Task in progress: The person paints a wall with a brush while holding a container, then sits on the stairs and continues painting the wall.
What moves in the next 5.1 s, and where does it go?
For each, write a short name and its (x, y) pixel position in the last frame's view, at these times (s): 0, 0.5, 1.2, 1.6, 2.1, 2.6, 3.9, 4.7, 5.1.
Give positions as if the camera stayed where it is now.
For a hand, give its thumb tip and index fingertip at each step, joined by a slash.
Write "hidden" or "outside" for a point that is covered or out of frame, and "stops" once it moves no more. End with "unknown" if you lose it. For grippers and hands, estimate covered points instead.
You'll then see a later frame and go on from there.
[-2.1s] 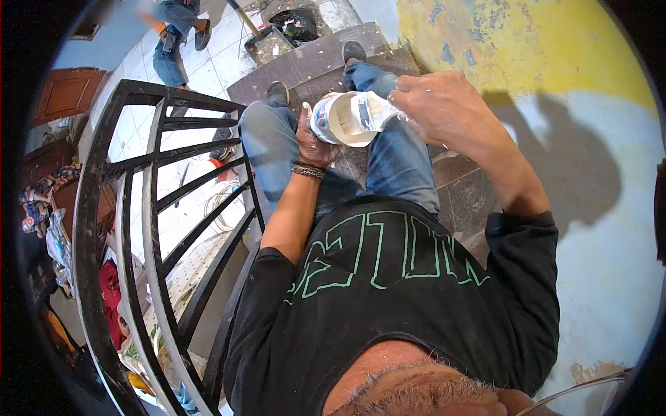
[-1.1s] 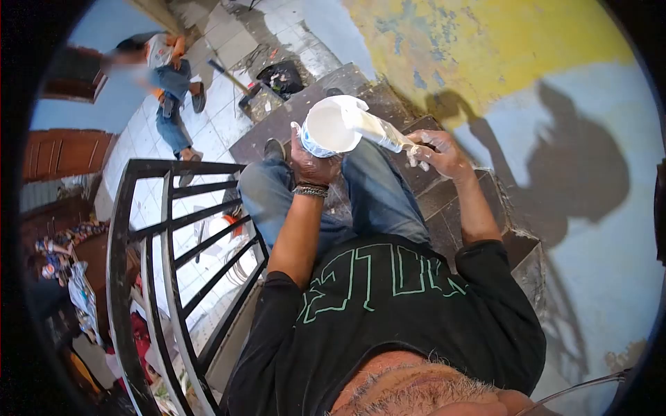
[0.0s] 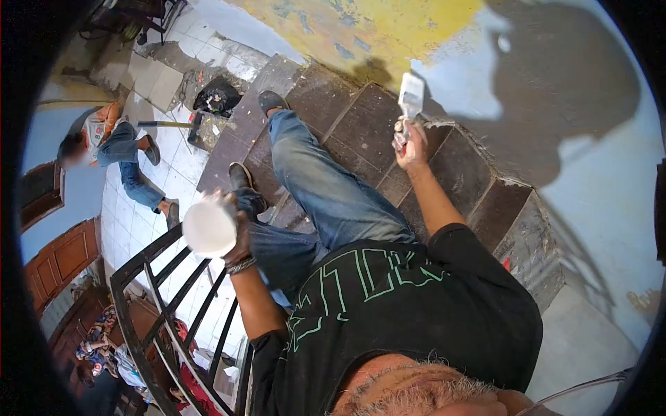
white plastic paint container: (210, 226) (199, 247) (198, 243) stops
paintbrush with red-tipped handle: (409, 107) (382, 110) (390, 104) (413, 85) (384, 110) (372, 96) (412, 83) (370, 94) (394, 109)
left hand: (193, 226)/(204, 194) (193, 243)/(193, 217) (193, 234)/(194, 210) (193, 235)/(196, 212) (191, 235)/(193, 212) stops
right hand: (408, 119)/(403, 120) (381, 112)/(376, 114) (388, 103)/(384, 106) (415, 89)/(409, 92) (384, 114)/(380, 116) (372, 99)/(368, 102) (413, 94)/(404, 93) (371, 98)/(367, 103) (393, 112)/(389, 116)

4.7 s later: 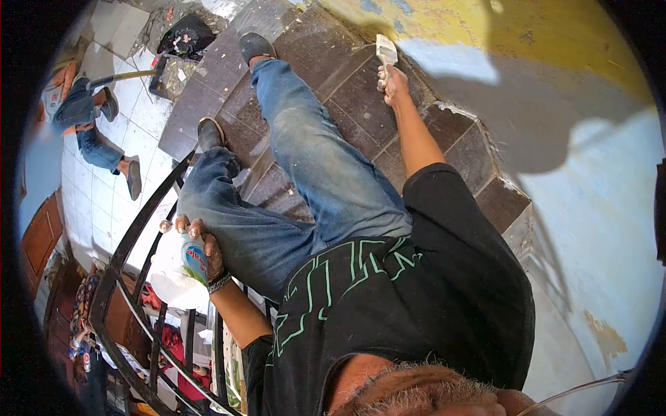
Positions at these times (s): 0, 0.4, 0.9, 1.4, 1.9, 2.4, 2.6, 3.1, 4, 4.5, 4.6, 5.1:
paintbrush with red-tipped handle: (386, 58) (410, 81) (399, 63) (490, 96) (412, 99) (505, 113) (522, 132) (579, 120) (449, 89) (614, 174) (574, 124) (447, 83)
left hand: (160, 259)/(167, 226) (165, 258)/(167, 226) (167, 264)/(166, 231) (168, 272)/(166, 243) (169, 273)/(167, 242) (167, 272)/(166, 236) (163, 272)/(162, 241) (164, 290)/(162, 257) (162, 270)/(162, 236) (162, 273)/(162, 237) (162, 275)/(163, 240) (161, 269)/(161, 234)
right hand: (387, 64)/(380, 68) (408, 85)/(402, 88) (398, 66)/(393, 69) (489, 114)/(478, 107) (410, 98)/(405, 101) (501, 126)/(494, 120) (508, 150)/(500, 140) (576, 127)/(570, 121) (448, 90)/(438, 92) (596, 184)/(589, 169) (553, 136)/(545, 124) (442, 81)/(436, 85)

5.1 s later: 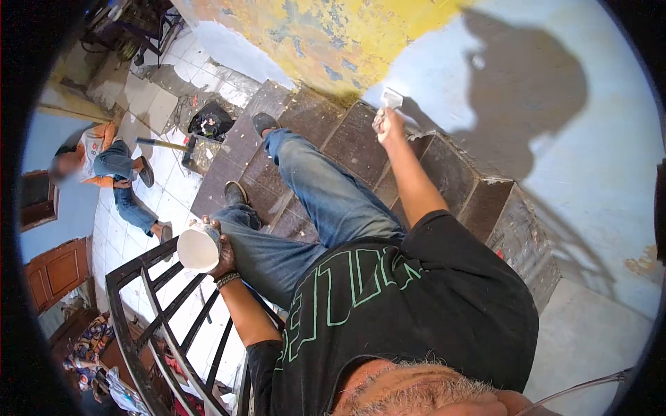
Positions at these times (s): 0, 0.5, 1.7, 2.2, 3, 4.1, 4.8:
paintbrush with red-tipped handle: (389, 105) (531, 13) (378, 84) (374, 83) (368, 129) (420, 126) (413, 146)
left hand: (184, 246)/(191, 219) (182, 250)/(191, 222) (189, 243)/(193, 217) (188, 242)/(193, 216) (182, 253)/(190, 227) (189, 252)/(194, 222) (194, 256)/(196, 222)
right hand: (386, 105)/(383, 110) (529, 28)/(512, 19) (374, 94)/(371, 99) (373, 80)/(372, 85) (368, 140)/(363, 139) (419, 125)/(414, 126) (412, 163)/(404, 157)

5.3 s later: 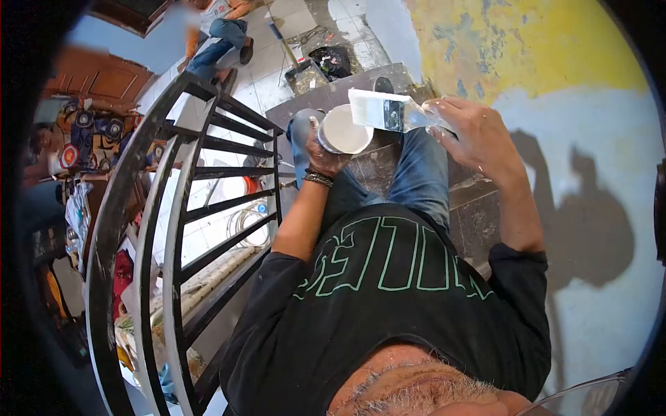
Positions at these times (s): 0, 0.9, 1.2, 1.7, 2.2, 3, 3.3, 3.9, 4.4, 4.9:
white plastic paint container: (344, 130) (345, 136) (342, 137) (344, 134) (354, 132) (304, 125) stops
paintbrush with red-tipped handle: (401, 114) (379, 127) (379, 130) (382, 132) (500, 137) (499, 161) (579, 150) (539, 144) (537, 105) (461, 111)
left hand: (307, 117)/(341, 107) (309, 121)/(345, 115) (302, 125)/(337, 118) (310, 124)/(338, 112) (331, 119)/(354, 110) (289, 118)/(313, 106) (293, 116)/(317, 106) (298, 112)/(322, 101) (293, 115)/(317, 104) (299, 113)/(321, 103)
right hand: (438, 129)/(437, 107) (410, 128)/(406, 107) (408, 138)/(410, 131) (402, 159)/(400, 140) (498, 161)/(488, 149) (501, 159)/(495, 157) (574, 159)/(569, 151) (538, 145)/(531, 144) (523, 110)/(519, 109) (458, 112)/(455, 114)

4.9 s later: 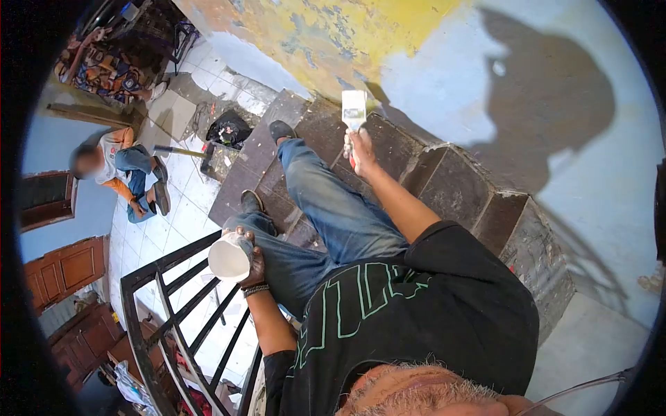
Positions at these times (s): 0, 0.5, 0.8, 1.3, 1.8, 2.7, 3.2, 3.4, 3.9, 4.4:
paintbrush with red-tipped handle: (354, 121) (388, 79) (369, 105) (355, 130) (372, 104) (366, 97) (370, 103) (360, 118) (359, 122) (380, 99)
right hand: (352, 125)/(350, 128) (379, 88)/(377, 92) (365, 110)/(361, 115) (353, 129)/(349, 133) (369, 108)/(365, 112) (364, 101)/(359, 103) (365, 107)/(361, 110) (356, 120)/(352, 123) (357, 121)/(354, 124) (378, 101)/(375, 103)

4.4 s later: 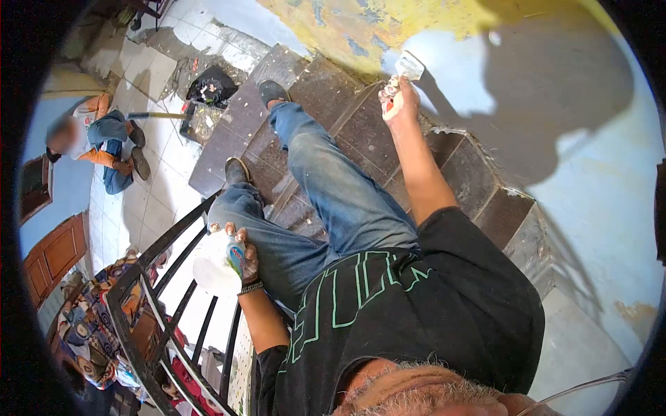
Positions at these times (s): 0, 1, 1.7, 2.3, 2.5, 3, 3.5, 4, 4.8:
white plastic paint container: (218, 265) (216, 281) (219, 262) (213, 270) (213, 272) (219, 254) stops
paintbrush with red-tipped handle: (404, 75) (400, 110) (618, 121) (446, 172) (540, 167) (551, 119) hidden (600, 108) (472, 146)
left hand: (213, 253)/(216, 227) (205, 276)/(206, 248) (201, 263)/(209, 234) (212, 283)/(205, 243) (212, 283)/(206, 247) (207, 263)/(214, 232) (208, 259)/(214, 231) (206, 263)/(211, 234) (208, 262)/(215, 230)
right hand: (401, 77)/(397, 79) (401, 111)/(395, 112) (614, 141)/(603, 112) (440, 186)/(434, 183) (524, 182)/(517, 174) (541, 127)/(528, 124) unknown

